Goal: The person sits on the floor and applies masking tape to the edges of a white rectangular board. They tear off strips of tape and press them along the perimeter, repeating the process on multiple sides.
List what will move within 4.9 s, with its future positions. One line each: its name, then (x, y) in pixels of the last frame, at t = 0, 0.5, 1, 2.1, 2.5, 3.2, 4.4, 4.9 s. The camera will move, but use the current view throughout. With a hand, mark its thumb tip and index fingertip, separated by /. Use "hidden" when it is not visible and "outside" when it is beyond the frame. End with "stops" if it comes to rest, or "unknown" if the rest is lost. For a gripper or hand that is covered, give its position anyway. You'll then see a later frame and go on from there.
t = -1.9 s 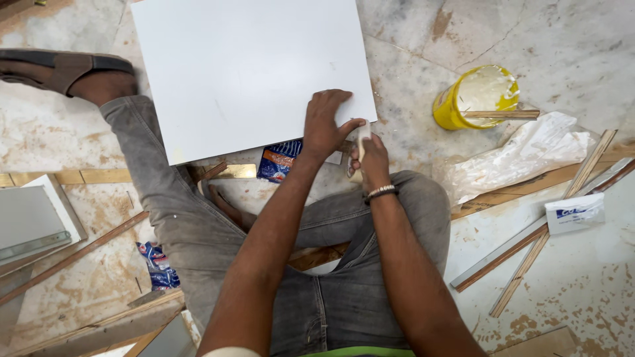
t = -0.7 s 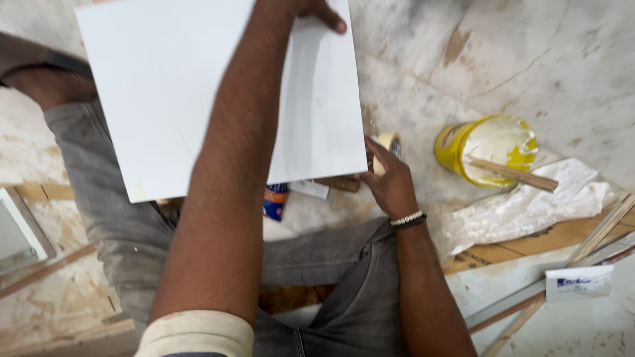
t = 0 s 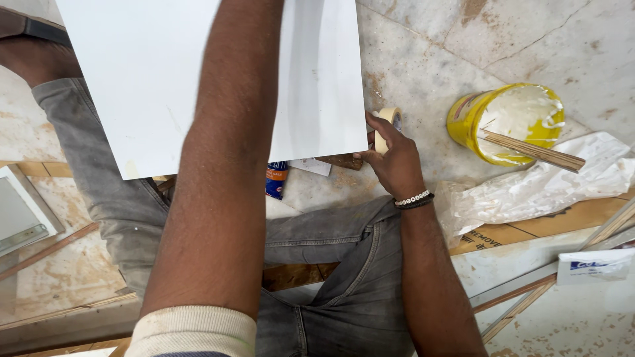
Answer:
white rectangular board: (213, 61) (212, 78) (212, 78) (198, 74) (202, 75) (226, 76) (239, 61) (254, 84)
masking tape roll: (386, 129) (366, 208) (331, 259) (349, 178) (347, 183) (336, 206) (348, 193) (348, 193)
right hand: (355, 156)/(365, 114) (359, 171)/(393, 115) (360, 183)/(356, 149) (354, 120)/(343, 126) (358, 112)/(346, 115) (346, 143)/(347, 100) (400, 104)/(398, 101) (346, 176)/(352, 177)

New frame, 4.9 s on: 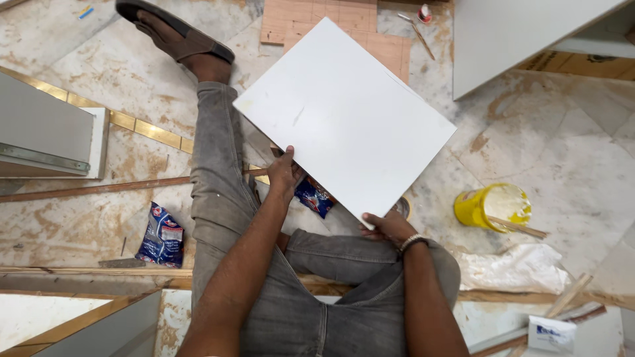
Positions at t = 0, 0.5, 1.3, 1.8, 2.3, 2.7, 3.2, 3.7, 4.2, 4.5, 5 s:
white rectangular board: (345, 119) (336, 119) (360, 95) (360, 110) (355, 99) (361, 103) (364, 95) (357, 91) (360, 100) stops
masking tape roll: (401, 207) (401, 207) (401, 207) (401, 207) (401, 207) (401, 207) (405, 188) (431, 178) (448, 139) stops
left hand: (291, 150)/(297, 155) (351, 208)/(351, 206) (271, 137)/(262, 142) (324, 181)/(318, 184) (306, 185)/(291, 174) (294, 170)/(277, 148) (292, 159)/(278, 145) (287, 159)/(276, 141) (293, 174)/(278, 156) (293, 176)/(280, 159) (298, 174)/(283, 157)
right hand: (369, 214)/(369, 221) (387, 190)/(388, 201) (376, 180)/(399, 184) (401, 168)/(393, 173) (421, 146)/(416, 152) (409, 164)/(402, 175) (375, 199)/(385, 185) (441, 166)/(435, 166) (450, 147)/(465, 149) (450, 152)/(464, 152) (457, 147)/(471, 144)

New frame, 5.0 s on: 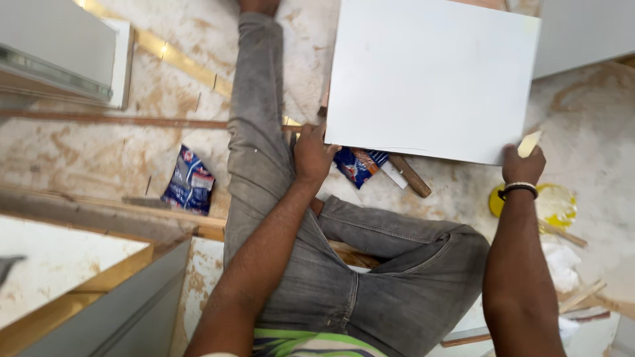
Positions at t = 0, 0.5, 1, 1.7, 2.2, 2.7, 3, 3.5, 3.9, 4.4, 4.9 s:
white rectangular board: (433, 75) (453, 77) (453, 77) (469, 75) (466, 81) (455, 79) (439, 81) (454, 79) (454, 79) (448, 82) (448, 80)
masking tape roll: (529, 145) (408, 205) (354, 185) (357, 172) (359, 164) (373, 189) (405, 213) (387, 180) (392, 164) (381, 171) (375, 170)
left hand: (339, 150)/(326, 127) (393, 190)/(385, 155) (355, 137)/(347, 136) (358, 140)/(360, 117) (345, 144)/(349, 113) (334, 131)/(348, 109) (321, 130)/(332, 97) (371, 156)/(366, 152) (381, 171)/(376, 152) (383, 138)/(379, 134) (377, 150)/(384, 126)
right hand: (521, 146)/(538, 145) (385, 202)/(393, 189) (352, 158)/(344, 154) (347, 147)/(336, 150) (334, 148)/(324, 152) (351, 158)/(344, 156) (366, 193)/(379, 170) (357, 183)/(372, 150) (359, 181)/(376, 150) (363, 157)/(357, 155) (362, 151)/(353, 151)

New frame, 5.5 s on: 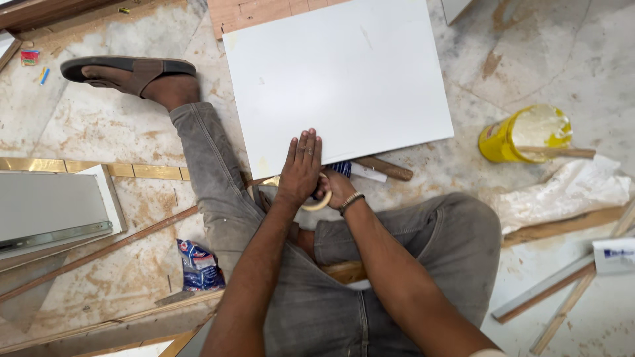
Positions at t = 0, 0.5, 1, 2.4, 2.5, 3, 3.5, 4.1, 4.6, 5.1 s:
white rectangular board: (337, 81) (327, 85) (328, 88) (335, 88) (335, 89) (333, 87) (318, 97) (324, 98) (327, 94) (326, 90)
masking tape roll: (316, 193) (357, 198) (354, 204) (343, 186) (344, 190) (335, 193) (366, 205) (356, 196) (349, 196) (348, 192)
left hand: (319, 164)/(315, 135) (304, 155)/(307, 132) (304, 154)/(303, 140) (342, 150)/(328, 138) (347, 154)/(337, 140) (346, 165)/(341, 133) (320, 162)/(323, 138) (338, 184)/(330, 160) (353, 162)/(347, 162) (354, 156)/(348, 145)
right hand: (320, 167)/(317, 172) (364, 178)/(355, 177) (349, 191)/(348, 182) (343, 167)/(336, 174) (344, 166)/(337, 174) (343, 168)/(337, 170) (373, 180)/(363, 179) (345, 203)/(350, 174) (348, 181)/(343, 179) (352, 173)/(340, 182)

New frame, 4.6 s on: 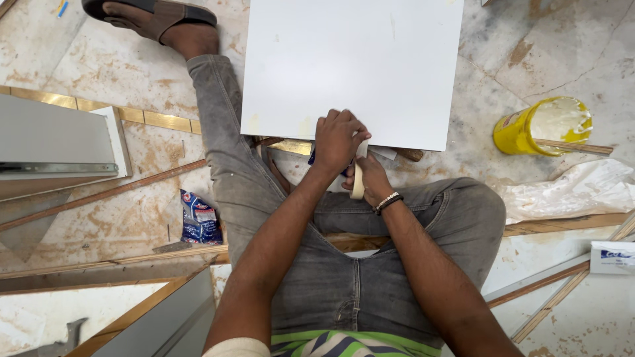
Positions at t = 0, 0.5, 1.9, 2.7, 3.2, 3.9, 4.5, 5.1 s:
white rectangular board: (352, 61) (352, 57) (330, 61) (340, 51) (343, 50) (335, 49) (330, 35) (326, 42)
masking tape roll: (358, 173) (357, 169) (367, 180) (350, 173) (343, 169) (340, 169) (335, 155) (350, 164)
left hand: (369, 137)/(362, 136) (370, 131)/(366, 119) (338, 130)/(353, 101) (362, 143)/(358, 140) (367, 126)/(357, 104) (355, 146)/(367, 113) (356, 133)/(365, 99) (351, 130)/(355, 99)
right hand: (360, 157)/(355, 155) (364, 151)/(351, 158) (365, 156)/(360, 159) (352, 155)/(351, 148) (352, 147)/(342, 154) (348, 149)/(340, 150) (351, 140)/(347, 142) (367, 143)/(358, 141)

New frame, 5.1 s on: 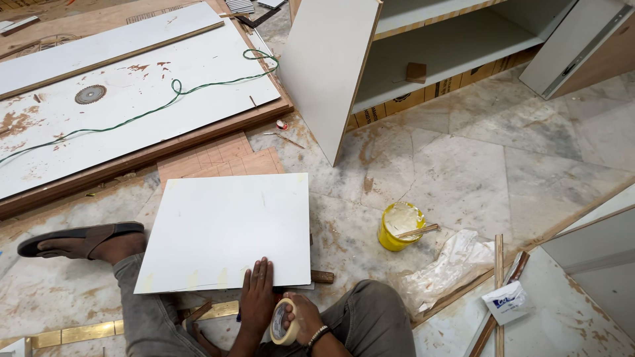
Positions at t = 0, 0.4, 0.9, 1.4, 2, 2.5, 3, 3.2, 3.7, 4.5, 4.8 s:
white rectangular board: (230, 230) (235, 226) (233, 219) (247, 228) (247, 228) (248, 223) (248, 225) (249, 227) (244, 229) (240, 243) (244, 242)
masking tape roll: (285, 321) (292, 307) (294, 307) (301, 301) (302, 312) (305, 311) (305, 324) (306, 320) (298, 320) (345, 299) (349, 252)
left hand: (274, 288)/(269, 262) (257, 280)/(255, 289) (267, 271)/(273, 273) (299, 303)/(294, 296) (303, 289)/(298, 289) (307, 270)/(303, 268) (313, 293)/(312, 267) (311, 298)/(313, 265) (306, 294)/(307, 264) (293, 297)/(298, 279) (292, 316)/(285, 296)
right hand: (293, 295)/(286, 296) (299, 285)/(293, 285) (303, 283)/(301, 289) (295, 314)/(305, 285) (302, 309)/(303, 291) (306, 302)/(302, 296) (307, 299)/(301, 301) (310, 300)/(303, 298) (308, 290)/(302, 295) (346, 281)/(342, 272) (345, 268)/(351, 243)

